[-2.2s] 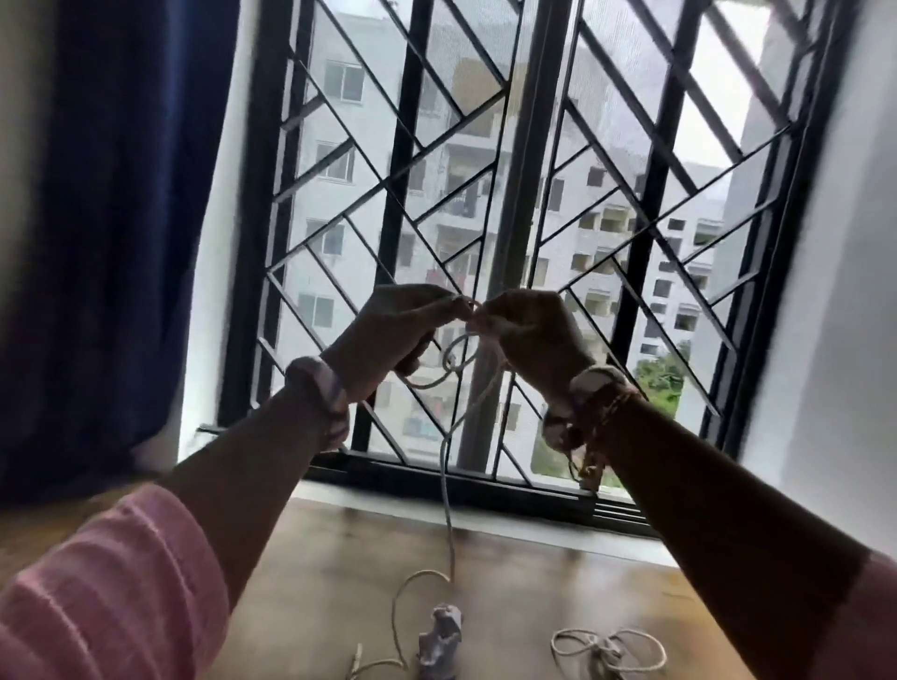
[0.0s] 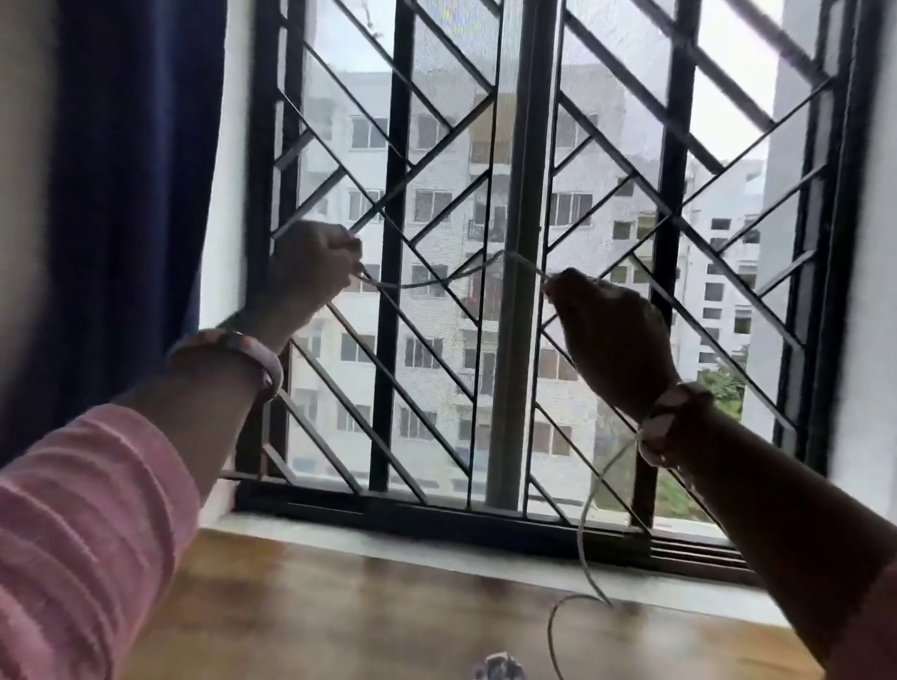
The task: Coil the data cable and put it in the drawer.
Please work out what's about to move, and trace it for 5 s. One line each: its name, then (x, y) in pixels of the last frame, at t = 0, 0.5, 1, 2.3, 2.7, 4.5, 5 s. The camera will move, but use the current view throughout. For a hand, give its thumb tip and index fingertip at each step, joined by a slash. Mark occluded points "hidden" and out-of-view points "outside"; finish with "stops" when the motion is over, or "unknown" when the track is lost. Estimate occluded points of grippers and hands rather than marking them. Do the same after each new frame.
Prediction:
white data cable: (507, 257) (458, 309) (467, 195) (349, 329) (535, 41) hidden (662, 283)
left hand: (357, 236)/(367, 245) (317, 286)/(317, 308) (407, 87)/(444, 134) (241, 208)/(271, 213) outside/(513, 110) unknown

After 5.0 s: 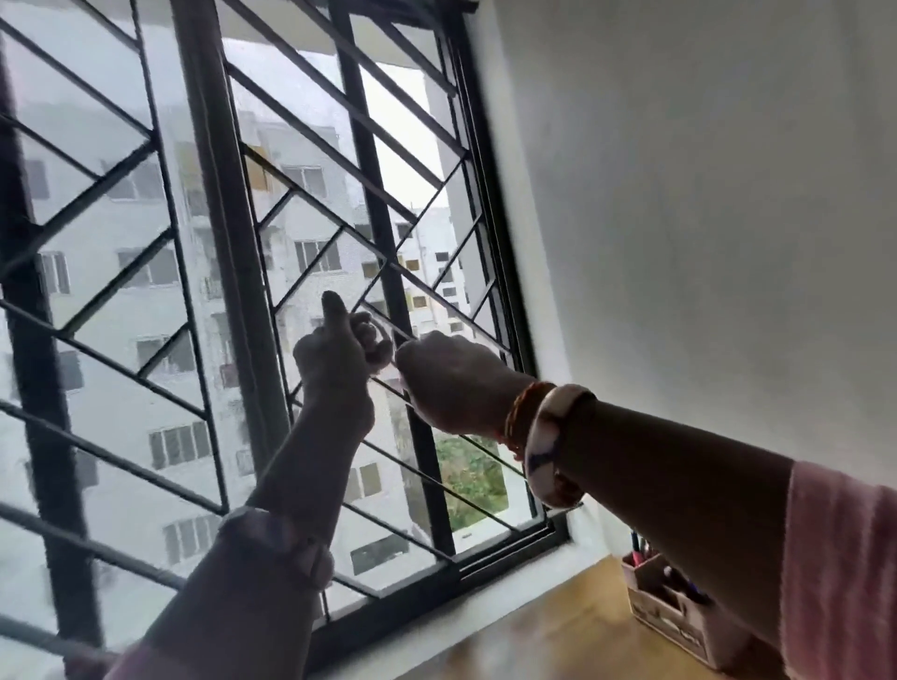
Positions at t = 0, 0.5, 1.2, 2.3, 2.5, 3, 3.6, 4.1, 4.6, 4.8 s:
white data cable: (376, 341) (453, 364) (548, 372) hidden hidden hidden (628, 661) (342, 657) outside hidden
left hand: (336, 290)/(370, 317) (385, 278)/(477, 321) (576, 328)/(509, 337) unknown
right hand: (408, 366)/(395, 366) (413, 340)/(423, 335) (526, 276)/(544, 308) unknown

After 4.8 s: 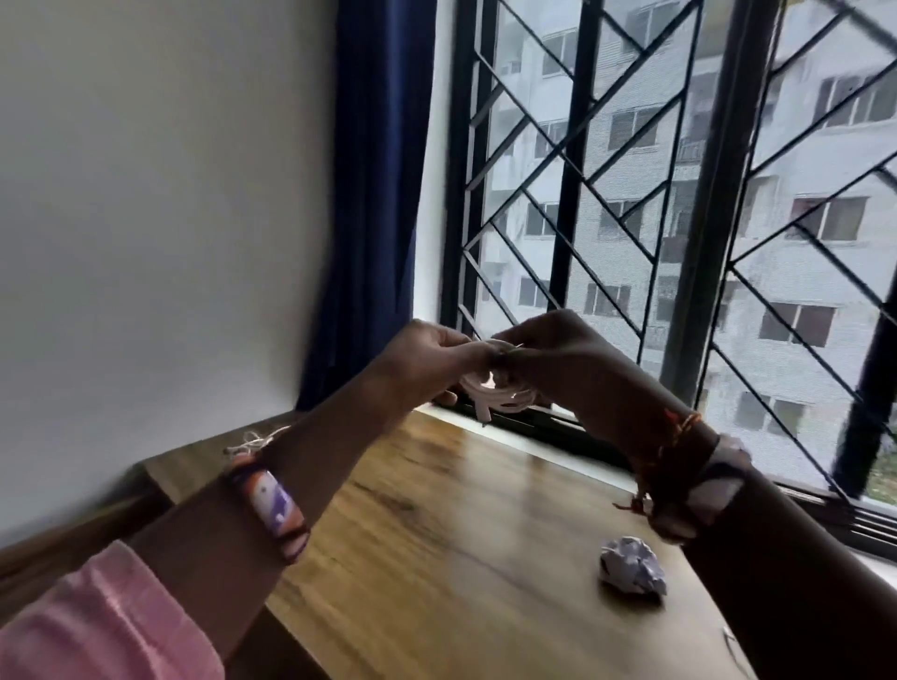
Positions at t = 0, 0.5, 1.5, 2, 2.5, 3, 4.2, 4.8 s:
white data cable: (498, 384) (278, 400) (266, 599) outside outside outside hidden outside
white data cable: (733, 649) (733, 649) (733, 649) (733, 649) (733, 649) (733, 649) outside (394, 654)
left hand: (509, 353)/(496, 377) (286, 357)/(313, 367) (266, 532)/(264, 567) (280, 657)/(299, 646) outside outside outside outside
right hand: (478, 362)/(480, 381) (279, 392)/(258, 353) (269, 542)/(257, 556) (270, 652)/(273, 656) (409, 638)/(417, 627) (417, 633)/(420, 639) outside/(669, 673) (374, 665)/(375, 639)

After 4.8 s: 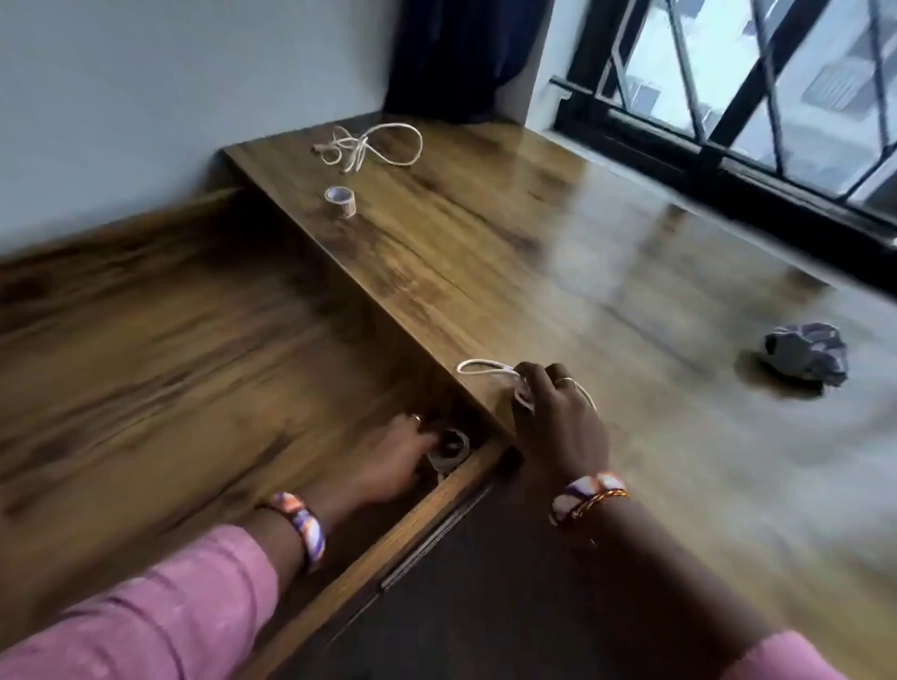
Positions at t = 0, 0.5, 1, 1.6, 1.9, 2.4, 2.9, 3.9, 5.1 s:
white data cable: (448, 450) (203, 430) (32, 582) hidden hidden hidden hidden hidden hidden
white data cable: (516, 379) (255, 366) (146, 376) (395, 220) outside hidden outside outside hidden
left hand: (419, 462)/(438, 433) (213, 435)/(205, 422) outside/(26, 525) (369, 165)/(388, 141) outside unknown
right hand: (516, 390)/(514, 368) (289, 368)/(293, 343) (187, 375)/(195, 357) (401, 208)/(402, 232) outside unknown

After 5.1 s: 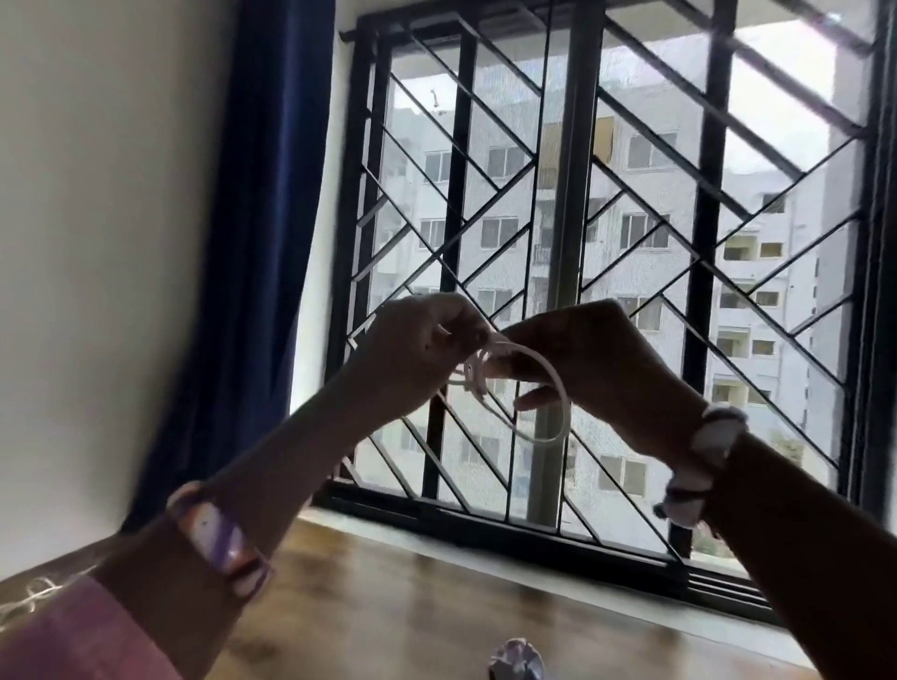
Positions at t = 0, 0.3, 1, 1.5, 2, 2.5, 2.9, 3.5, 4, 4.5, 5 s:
white data cable: (502, 379) (502, 340) (474, 334) (504, 343) (551, 336) (601, 377) (575, 373) (521, 414) (579, 453) (665, 476) (595, 400)
left hand: (493, 331)/(493, 345) (487, 311)/(487, 319) (454, 295)/(447, 294) (484, 331)/(503, 340) (560, 355)/(580, 360) (644, 378)/(600, 351) (561, 365)/(560, 353) (436, 384)/(439, 388) (541, 397)/(571, 407) (654, 412)/(675, 401) (410, 373)/(400, 391)
right hand: (489, 365)/(488, 355) (495, 306)/(514, 334) (482, 323)/(486, 332) (525, 351)/(495, 335) (563, 356)/(573, 343) (613, 358)/(616, 369) (718, 343)/(699, 369) (839, 452)/(848, 466) (699, 527)/(724, 580) (710, 459)/(701, 482) (760, 403)/(754, 418)

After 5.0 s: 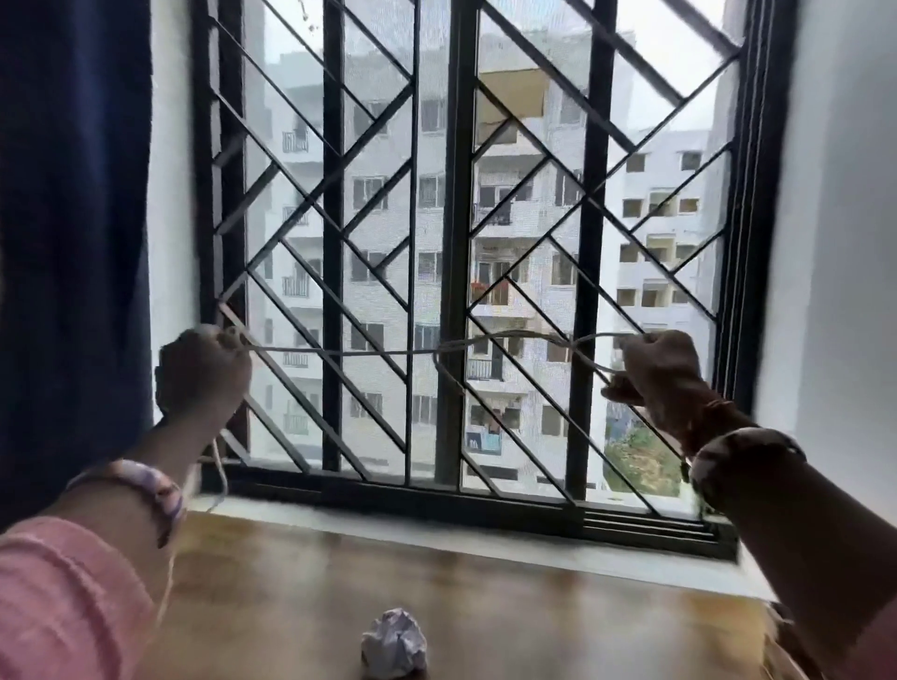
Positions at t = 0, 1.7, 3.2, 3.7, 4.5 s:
white data cable: (448, 348) (543, 467) (436, 361) (333, 332) (262, 312)
left hand: (225, 331)/(220, 354) (505, 382)/(483, 378) (285, 279)/(250, 271) (299, 229)/(273, 250) (74, 204)/(84, 193)
right hand: (620, 339)/(612, 355) (553, 333)/(540, 335) (582, 415)/(588, 420) (408, 354)/(395, 335) (400, 356)/(408, 360)

